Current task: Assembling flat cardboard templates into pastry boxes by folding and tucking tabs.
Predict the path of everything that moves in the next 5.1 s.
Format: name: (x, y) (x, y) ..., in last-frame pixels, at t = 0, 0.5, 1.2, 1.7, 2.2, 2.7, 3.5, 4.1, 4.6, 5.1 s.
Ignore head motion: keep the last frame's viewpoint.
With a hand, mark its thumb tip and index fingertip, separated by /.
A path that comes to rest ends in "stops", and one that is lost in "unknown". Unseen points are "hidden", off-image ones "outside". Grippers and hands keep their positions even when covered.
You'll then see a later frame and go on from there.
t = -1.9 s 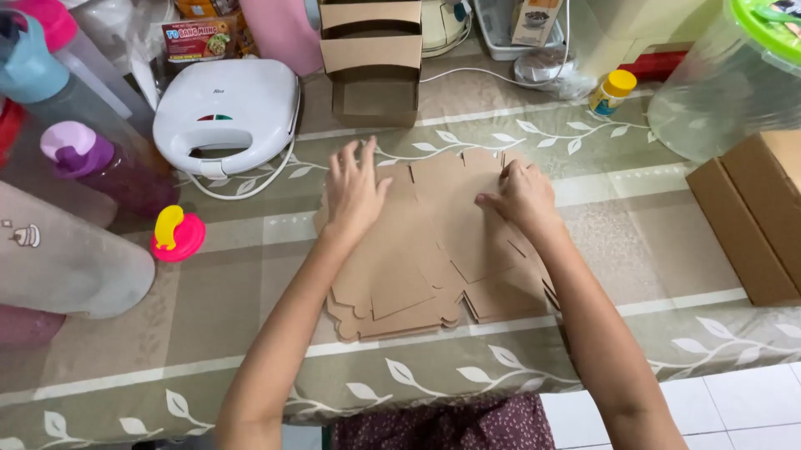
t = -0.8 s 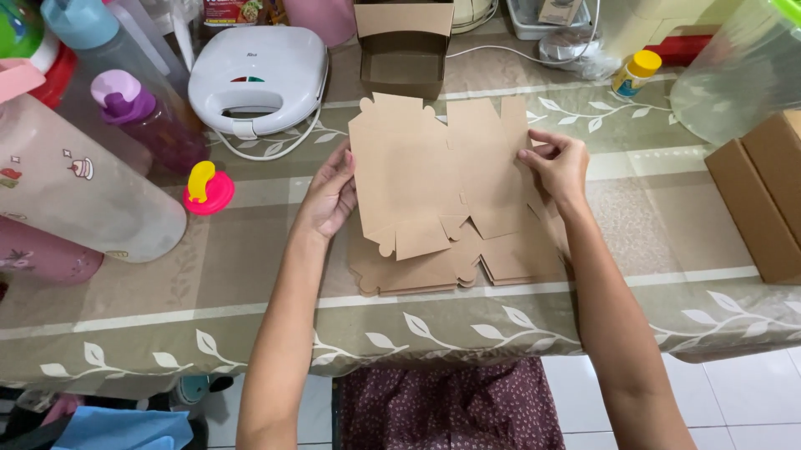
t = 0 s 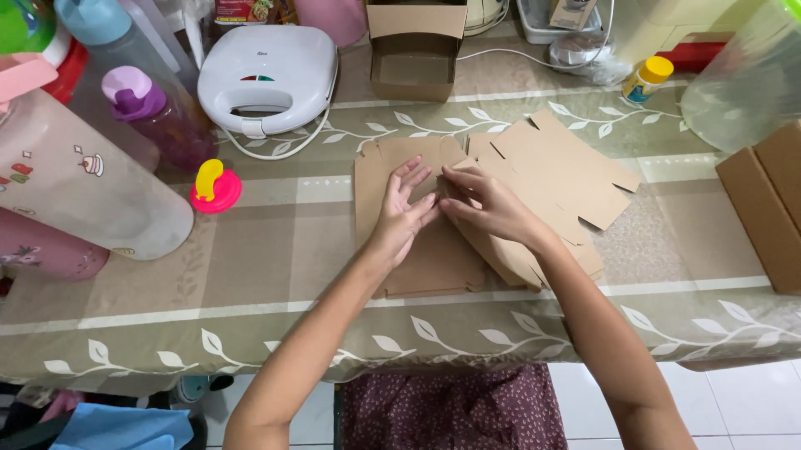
brown cardboard pastry box template: (532, 194) (533, 194) (492, 203) (464, 197) (473, 161) (477, 181) (456, 182) (456, 184) (461, 181) (463, 179)
brown cardboard pastry box template: (519, 212) (518, 213) hidden hidden (480, 221) stops
left hand: (433, 197)/(415, 159) (437, 198)/(418, 165) (399, 213)/(407, 176) (353, 147)/(374, 154) (369, 158)/(355, 133) (357, 143)/(361, 129) (446, 238)/(451, 228) (427, 247)/(422, 246) (416, 279)/(411, 195) (403, 193)/(387, 215)
right hand: (446, 205)/(443, 173) (455, 206)/(446, 197) (473, 182)/(467, 165) (509, 192)/(549, 173) (555, 136)/(566, 119) (516, 215)/(501, 221) (474, 240)/(472, 225) (504, 244)/(513, 202) (522, 235)/(524, 229) (520, 196)/(520, 174)

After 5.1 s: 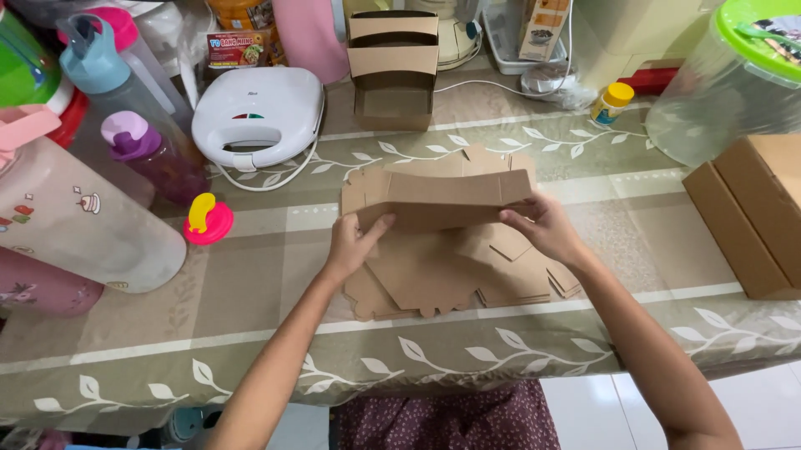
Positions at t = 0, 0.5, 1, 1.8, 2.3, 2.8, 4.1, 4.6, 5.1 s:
brown cardboard pastry box template: (444, 204) (436, 216) (431, 214) (429, 179) (426, 191) (429, 203) (423, 191) (427, 197) (414, 191)
left hand: (387, 219)/(373, 241) (397, 225)/(411, 205) (408, 252)/(410, 252) (382, 235)/(379, 214) (390, 225)/(372, 214) (413, 243)/(414, 243) (388, 228)/(377, 229) (388, 228)/(390, 222) (389, 222)/(363, 174)
right hand: (499, 218)/(498, 196) (466, 210)/(487, 153) (470, 247)/(487, 172) (499, 191)/(502, 173) (460, 214)/(479, 183) (438, 231)/(431, 243) (482, 215)/(490, 192) (475, 236)/(470, 218) (451, 221)/(463, 153)

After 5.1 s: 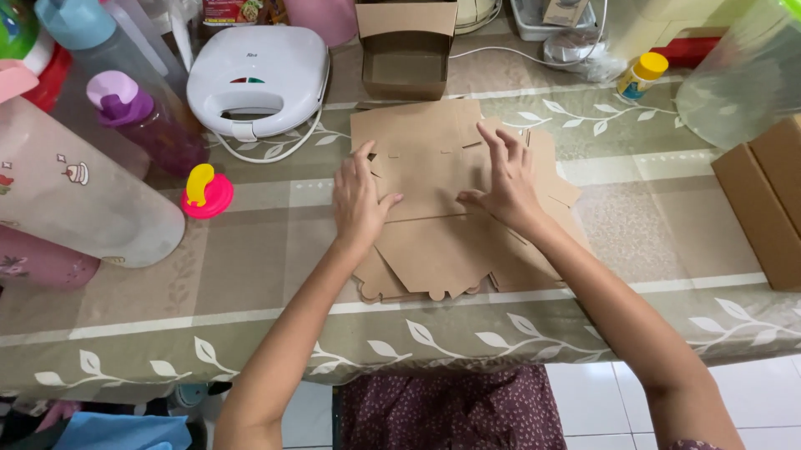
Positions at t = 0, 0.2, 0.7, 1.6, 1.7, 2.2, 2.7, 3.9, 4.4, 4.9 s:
brown cardboard pastry box template: (425, 165) (422, 164) (422, 167) (449, 138) (447, 137) (439, 144) (434, 144) (447, 160) (442, 172) (440, 166)
left hand: (398, 197)/(372, 145) (412, 207)/(383, 148) (389, 213)/(347, 175) (381, 164)/(362, 147) (393, 167)/(370, 146) (404, 173)/(401, 172) (399, 178)/(398, 177) (376, 183)/(374, 163) (366, 169)/(359, 149) (377, 178)/(365, 137)
right hand: (463, 197)/(481, 124) (433, 216)/(447, 144) (474, 216)/(498, 167) (499, 164)/(518, 131) (496, 165)/(516, 131) (502, 152)/(540, 147) (480, 172)/(487, 153) (530, 147)/(516, 129) (533, 156)/(525, 139) (521, 157)/(517, 137)

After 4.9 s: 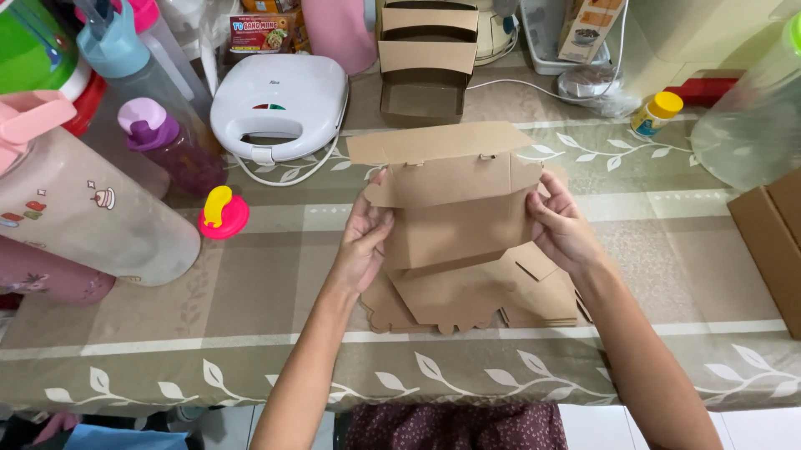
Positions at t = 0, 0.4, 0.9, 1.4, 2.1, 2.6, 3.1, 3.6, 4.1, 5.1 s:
brown cardboard pastry box template: (453, 200) (449, 215) (461, 209) (433, 179) (435, 186) (429, 189) (445, 175) (450, 190) (457, 180) (425, 157)
left hand: (391, 213)/(380, 171) (382, 205)/(393, 193) (430, 216)/(418, 193) (406, 216)/(405, 207) (390, 208)/(382, 207) (396, 217)/(394, 213) (401, 220)/(403, 215) (421, 218)/(421, 226) (416, 215)/(391, 194) (385, 196)/(402, 212)
right hand: (535, 194)/(530, 174) (514, 204)/(506, 180) (536, 192)/(545, 176) (478, 215)/(495, 181) (506, 208)/(503, 188) (501, 201)/(496, 187) (484, 227)/(493, 213) (501, 207)/(504, 203) (498, 211)/(503, 210) (480, 215)/(482, 209)

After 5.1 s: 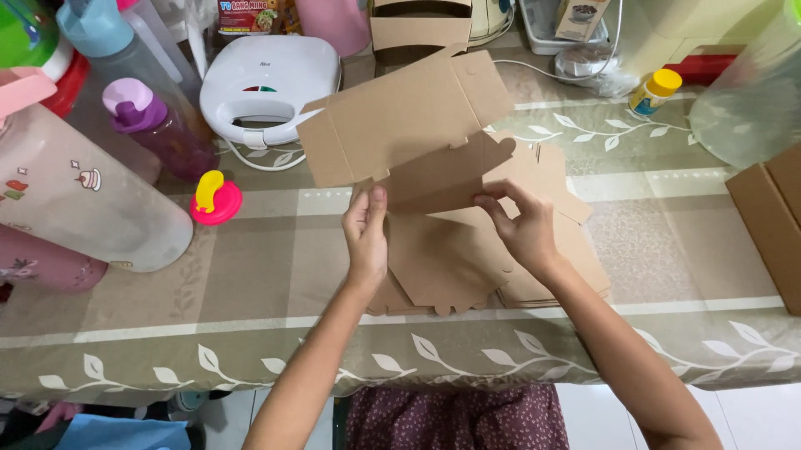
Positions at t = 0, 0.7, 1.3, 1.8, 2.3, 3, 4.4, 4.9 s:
brown cardboard pastry box template: (419, 140) (449, 144) (468, 129) (451, 153) (448, 168) stops
left hand: (379, 181)/(397, 197) (415, 198)/(428, 196) (405, 191)/(380, 168) (355, 183)/(356, 173) (376, 188)/(392, 176) (397, 197)/(404, 198) (390, 188)/(381, 170) (398, 196)/(404, 189)
right hand: (477, 199)/(478, 193) (499, 185)/(500, 166) (517, 181)/(517, 172) (545, 165)/(543, 143) (526, 168)/(527, 148) (491, 188)/(485, 179) (489, 191)/(488, 189) (506, 178)/(513, 153)

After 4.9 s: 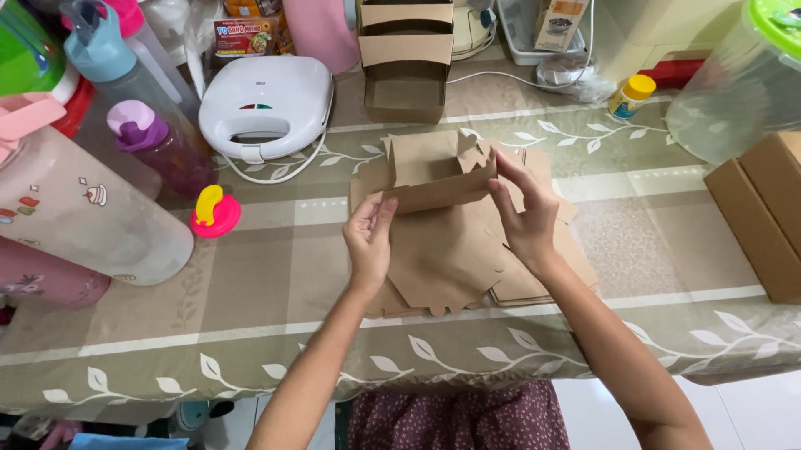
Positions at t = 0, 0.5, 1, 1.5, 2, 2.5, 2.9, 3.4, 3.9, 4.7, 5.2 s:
brown cardboard pastry box template: (438, 175) (448, 176) (479, 161) (490, 173) (487, 166) (477, 159) (457, 163) (447, 169) (444, 170) (427, 177) (432, 169)
left hand: (390, 200)/(396, 193) (401, 205)/(408, 199) (447, 211)/(426, 133) (461, 205)/(458, 163) (458, 178)/(455, 172) (449, 174)/(449, 167) (455, 180)/(459, 175) (456, 184)/(459, 189) (460, 182)/(460, 180) (466, 172)/(464, 164) (455, 160)/(446, 146)
right hand: (491, 178)/(496, 155) (487, 184)/(483, 178) (572, 139)/(561, 136) (563, 142)/(559, 132) (499, 187)/(503, 172) (475, 187)/(505, 169) (479, 197)/(465, 186) (484, 201)/(468, 196) (488, 196)/(475, 195) (478, 202)/(467, 179) (467, 210)/(463, 178)

